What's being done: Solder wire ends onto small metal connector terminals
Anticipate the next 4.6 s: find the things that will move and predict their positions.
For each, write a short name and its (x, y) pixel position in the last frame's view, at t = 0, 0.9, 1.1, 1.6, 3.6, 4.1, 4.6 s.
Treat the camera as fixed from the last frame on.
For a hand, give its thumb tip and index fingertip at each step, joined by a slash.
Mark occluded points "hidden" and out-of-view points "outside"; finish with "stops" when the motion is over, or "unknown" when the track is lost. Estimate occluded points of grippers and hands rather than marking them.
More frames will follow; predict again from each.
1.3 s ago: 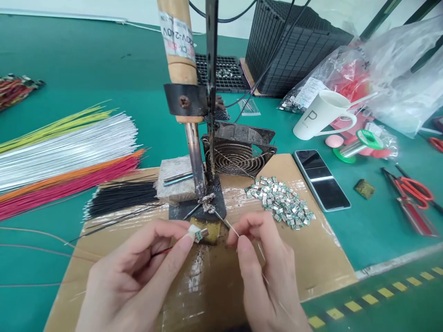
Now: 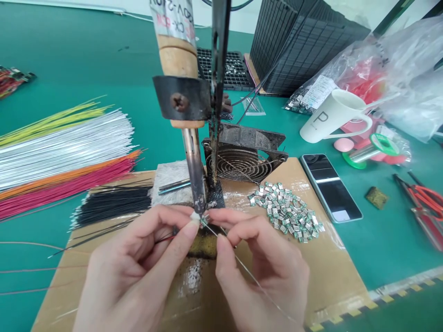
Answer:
left hand: (198, 230)/(189, 229) (196, 227)/(185, 226) (195, 227)/(185, 226) (195, 226)/(186, 225) (36, 174)/(23, 171) outside (70, 241)/(64, 270)

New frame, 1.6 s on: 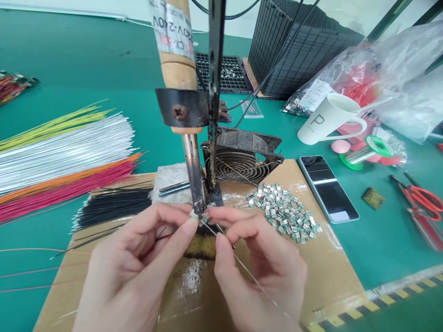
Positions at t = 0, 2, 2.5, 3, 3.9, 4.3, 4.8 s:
small metal connector with attached colored wires: (204, 218) hidden hidden hidden hidden (206, 303) (209, 302)
thin silver solder wire: (246, 268) hidden hidden hidden (244, 314) (257, 326) (261, 326)
single white wire: hidden hidden outside outside outside (11, 325) (22, 326)
left hand: (195, 227)/(186, 226) (39, 177)/(26, 174) outside (74, 241)/(68, 270) (195, 301)/(198, 325) (202, 290)/(197, 304) (207, 290)/(201, 310)

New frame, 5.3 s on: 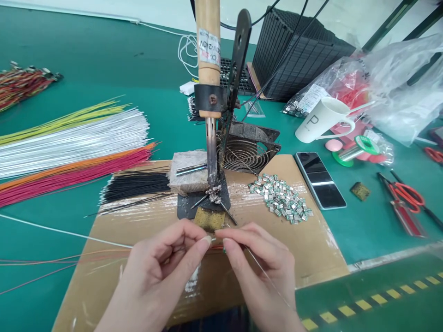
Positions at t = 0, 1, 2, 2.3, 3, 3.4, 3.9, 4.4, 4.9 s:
small metal connector with attached colored wires: (220, 247) (219, 253) (226, 236) (227, 235) (226, 225) (222, 215) (215, 202) (214, 194) (213, 191)
thin silver solder wire: (261, 268) (255, 253) (263, 247) (264, 249) (253, 230) (255, 256) (249, 244) (248, 231) (246, 226)
single white wire: (97, 240) (103, 239) (114, 227) (114, 233) (123, 234) (123, 229) (120, 222) (118, 218) (117, 213)
left hand: (216, 240)/(211, 255) (200, 249)/(201, 252) (208, 278)/(207, 291) (209, 251)/(210, 263) (216, 233)/(219, 237) (216, 220)/(215, 221) (208, 207)/(204, 209) (203, 200)/(198, 202) (202, 201)/(191, 199)
right hand: (224, 243)/(215, 231) (215, 239)/(214, 246) (225, 228)/(221, 231) (226, 227)/(220, 231) (253, 229)/(240, 213) (237, 236)/(242, 243) (227, 222)/(232, 228) (225, 213)/(229, 216) (225, 211)/(227, 212)

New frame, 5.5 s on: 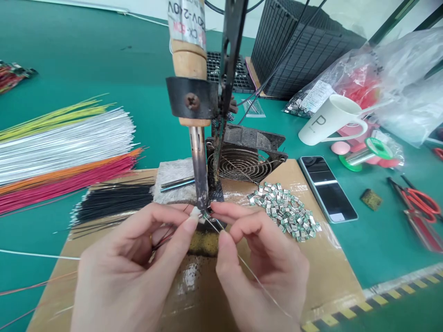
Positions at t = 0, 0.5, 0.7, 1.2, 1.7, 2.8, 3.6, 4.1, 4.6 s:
left hand: (193, 225)/(183, 225) (194, 224)/(183, 226) (201, 222)/(189, 225) (193, 222)/(185, 226) stops

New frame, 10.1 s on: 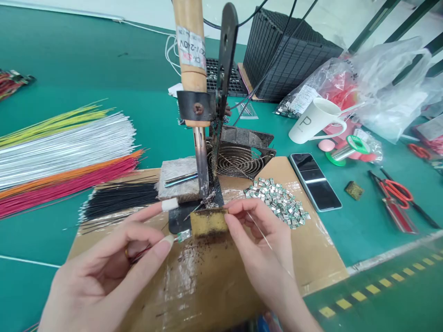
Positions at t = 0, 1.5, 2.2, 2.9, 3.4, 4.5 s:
small metal connector with attached colored wires: (183, 236) (206, 230) (207, 212) (206, 204) stops
thin silver solder wire: (262, 234) (236, 227) (244, 248) (243, 238) stops
single white wire: (45, 265) (84, 259) (99, 243) (99, 236) (97, 233) (92, 234)
left hand: (162, 246)/(153, 251) (189, 236)/(187, 241) (193, 221)/(191, 225) (210, 212)/(197, 212) (190, 211)/(187, 215) (192, 213)/(185, 215)
right hand: (231, 216)/(229, 217) (243, 231)/(233, 216) (220, 230)/(224, 237) (218, 221)/(220, 226) stops

